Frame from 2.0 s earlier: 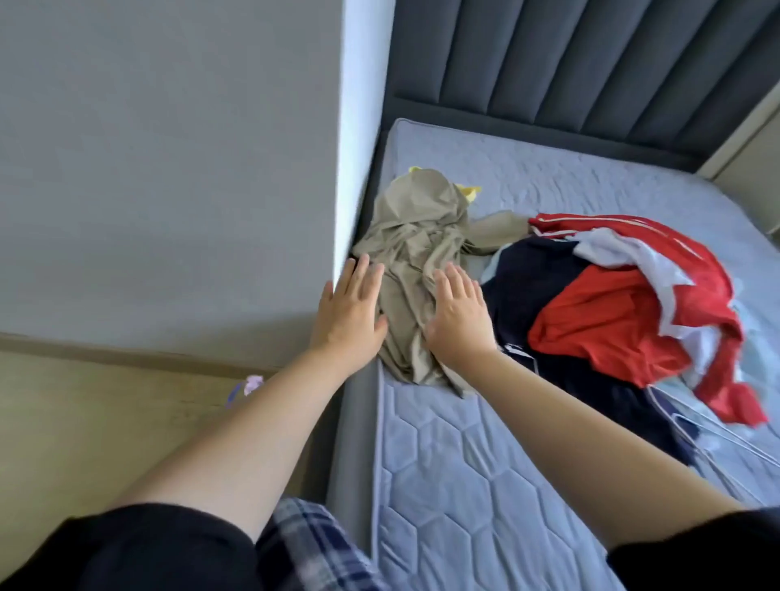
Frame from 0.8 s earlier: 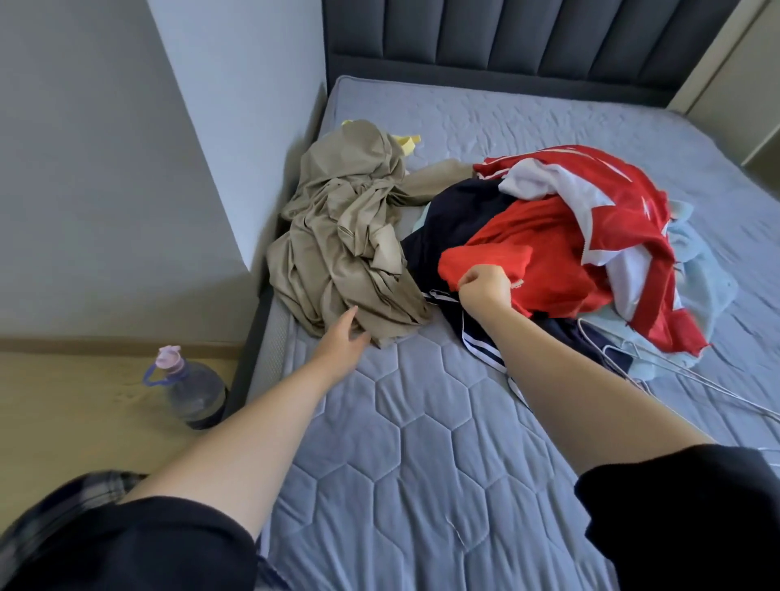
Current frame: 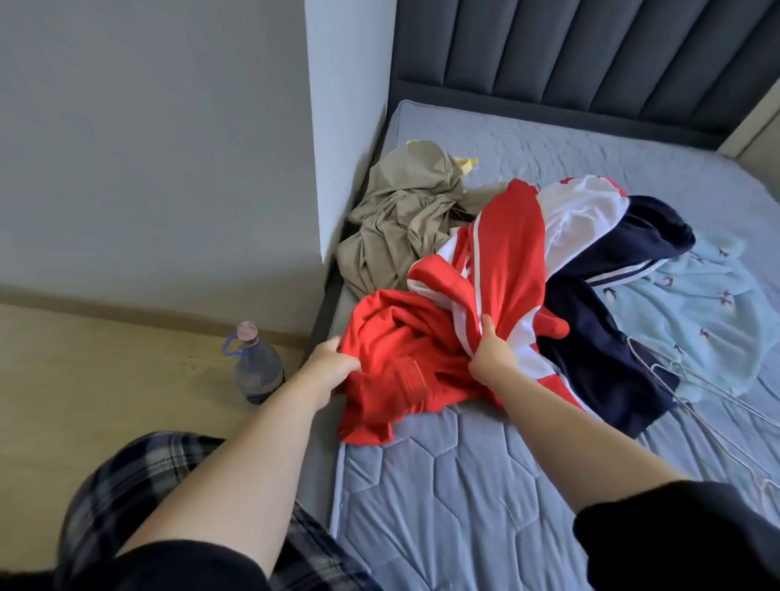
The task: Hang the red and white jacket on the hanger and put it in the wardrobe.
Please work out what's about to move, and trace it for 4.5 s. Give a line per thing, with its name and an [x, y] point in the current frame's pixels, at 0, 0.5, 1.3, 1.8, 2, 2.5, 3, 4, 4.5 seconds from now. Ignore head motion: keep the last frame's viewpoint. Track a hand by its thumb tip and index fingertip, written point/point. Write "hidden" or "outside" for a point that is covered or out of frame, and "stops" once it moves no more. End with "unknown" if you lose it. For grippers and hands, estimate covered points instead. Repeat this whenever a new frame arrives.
red and white jacket: [506, 268] [493, 283] [498, 311] [421, 332] [410, 344] [417, 335] [440, 304] outside outside
plain red garment: [402, 359] [346, 382] [367, 396] [442, 389] [442, 389] [442, 389] [442, 389] hidden hidden
left hand: [362, 371]/[365, 345] [254, 336]/[258, 319] [394, 386]/[380, 315] [393, 318]/[387, 297] [354, 314]/[357, 302] [369, 294]/[366, 279] [383, 216]/[377, 210] unknown
right hand: [474, 362]/[486, 323] [511, 306]/[504, 302] [446, 325]/[443, 322] [373, 257]/[373, 245] [362, 258]/[368, 227] [383, 259]/[380, 246] [412, 213]/[416, 187] unknown

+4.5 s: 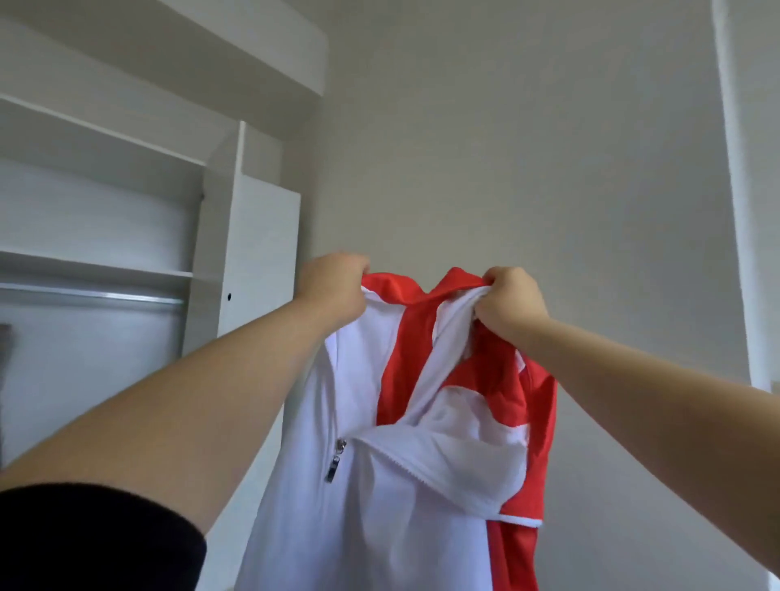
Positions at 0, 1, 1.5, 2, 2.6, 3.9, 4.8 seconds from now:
red and white jacket: [414, 439] [426, 507] [424, 542] [417, 559] [435, 525] outside outside
left hand: [340, 287]/[357, 285] [381, 331]/[394, 336] [322, 386]/[336, 404] [335, 408]/[341, 407] [346, 371]/[347, 378] outside outside
right hand: [491, 305]/[480, 303] [500, 389]/[487, 386] [515, 390]/[504, 406] [485, 423]/[492, 424] [522, 371]/[523, 370] outside unknown

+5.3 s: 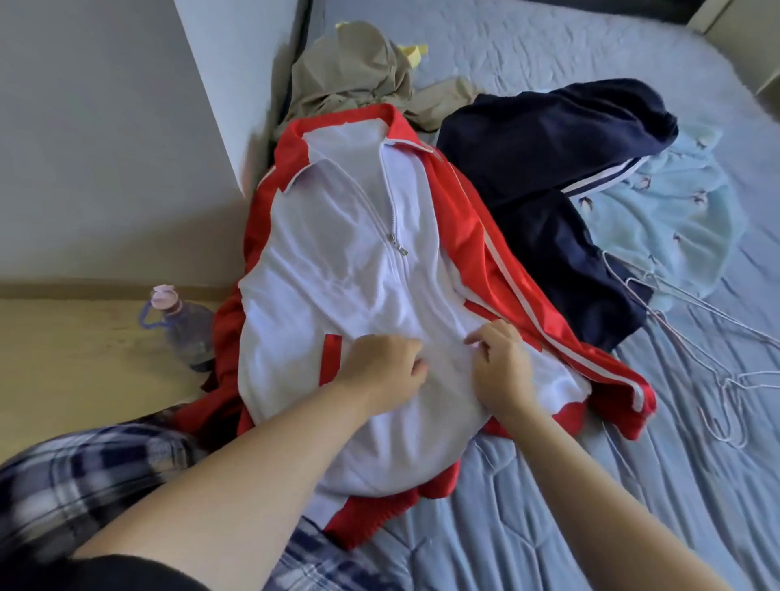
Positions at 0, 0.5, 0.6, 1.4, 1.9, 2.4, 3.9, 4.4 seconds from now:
red and white jacket: [390, 305] [391, 299] [392, 298] [391, 296] [393, 298] [381, 287] [432, 329] [432, 329]
bunch of white wire hangers: [707, 341] [707, 341] [707, 341] [707, 341] [707, 341] [707, 341] [707, 341] [725, 344]
left hand: [423, 357]/[406, 364] [384, 381]/[389, 384] [385, 373]/[398, 362] [413, 399]/[423, 376] [462, 436]/[426, 374] [420, 387]/[434, 358] [561, 379]/[572, 336] [544, 369]/[551, 326]
right hand: [484, 347]/[466, 345] [457, 421]/[451, 358] [474, 406]/[454, 362] [471, 412]/[462, 376] [495, 384]/[468, 367] [486, 346]/[487, 337] [633, 342]/[651, 316] [664, 327]/[656, 320]

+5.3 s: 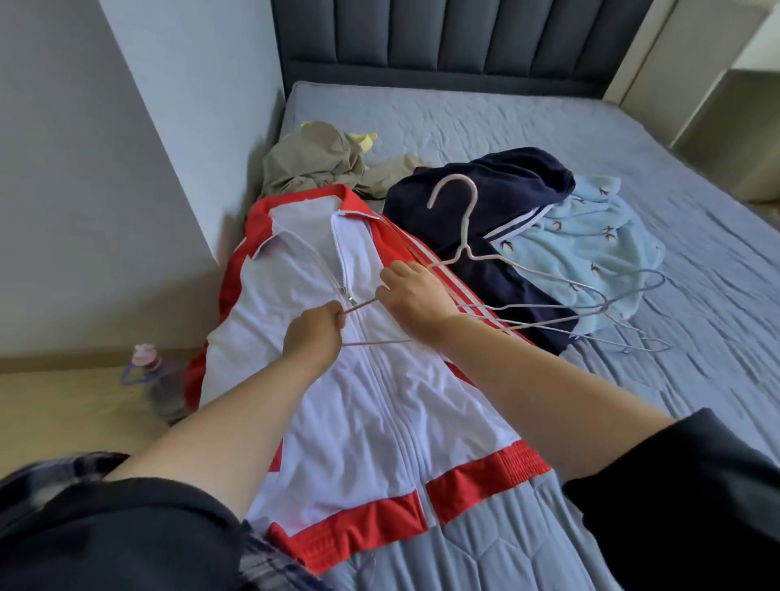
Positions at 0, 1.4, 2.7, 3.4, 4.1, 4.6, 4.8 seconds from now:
red and white jacket: [360, 366] [360, 366] [360, 366] [360, 366] [361, 341] [352, 343] [341, 346]
pale wire hanger: [469, 286] [422, 246] [451, 315] [405, 326] [400, 333] [380, 298] [386, 270]
bunch of white wire hangers: [585, 314] [566, 316] [597, 352] stops
left hand: [327, 315]/[338, 324] [336, 326]/[349, 337] [341, 355]/[356, 354] [292, 292]/[294, 271] [298, 239]/[272, 250] [256, 310]/[256, 310] [245, 311]/[246, 318]
right hand: [400, 301]/[397, 306] [478, 334]/[471, 342] [511, 316]/[518, 276] [407, 283]/[408, 276] [403, 292]/[405, 288] [408, 258]/[395, 258] [409, 223]/[400, 220]

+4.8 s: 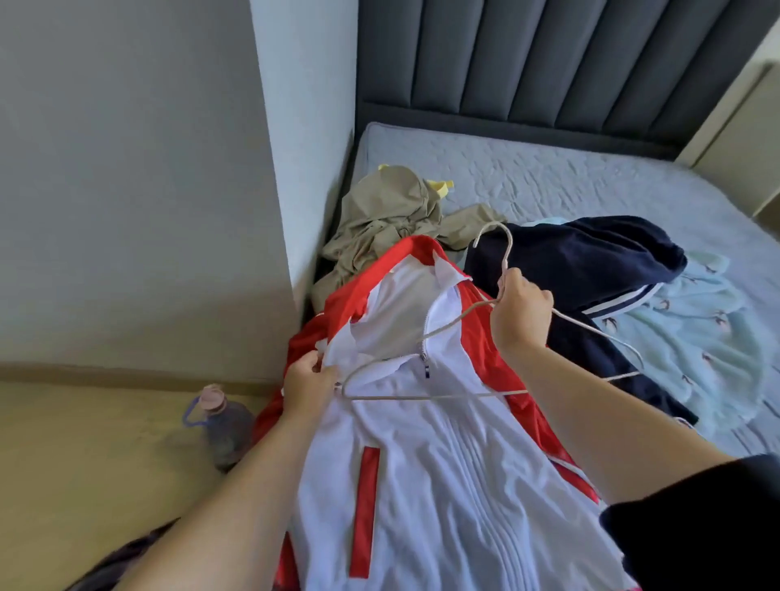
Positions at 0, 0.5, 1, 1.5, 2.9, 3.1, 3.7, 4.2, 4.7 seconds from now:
red and white jacket: [427, 420] [428, 417] [420, 428] [428, 436] [427, 437] [427, 427] [366, 311] [157, 49] outside
pale wire hanger: [494, 347] [503, 324] [411, 298] [368, 307] [342, 294] [323, 304] outside hidden hidden
left hand: [330, 371]/[331, 379] [312, 374]/[304, 397] [394, 382]/[381, 406] [319, 338]/[320, 338] [314, 345]/[316, 357] [302, 342]/[309, 347] [174, 39]/[163, 56] unknown
right hand: [518, 295]/[507, 290] [519, 265]/[514, 263] [406, 294]/[401, 303] [365, 306]/[348, 300] [348, 316]/[359, 334] [382, 279]/[390, 283] outside/[398, 39] unknown

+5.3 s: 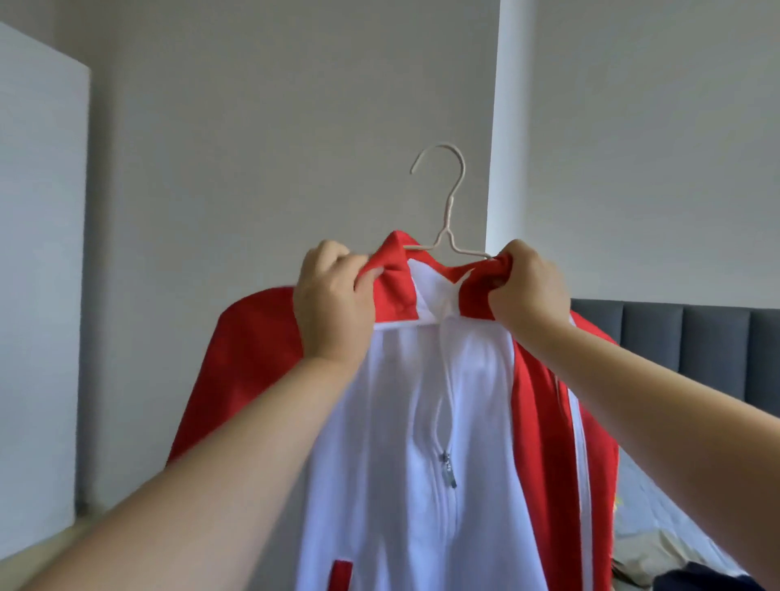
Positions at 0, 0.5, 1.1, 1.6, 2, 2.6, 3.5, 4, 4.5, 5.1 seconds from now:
red and white jacket: [420, 426] [450, 492] [439, 478] [450, 486] [500, 453] [712, 506] outside outside outside outside
pale wire hanger: [446, 238] [435, 313] [422, 271] [439, 279] [497, 228] [664, 198] [586, 571] [579, 586] stops
left hand: [372, 273]/[365, 280] [402, 346]/[389, 363] [381, 286]/[367, 304] [413, 299]/[393, 308] [414, 284]/[396, 292] [557, 258]/[541, 275] outside outside outside outside
right hand: [506, 278]/[501, 267] [502, 335]/[496, 324] [511, 344]/[504, 353] [525, 316]/[532, 326] [619, 266]/[610, 269] outside outside outside outside outside

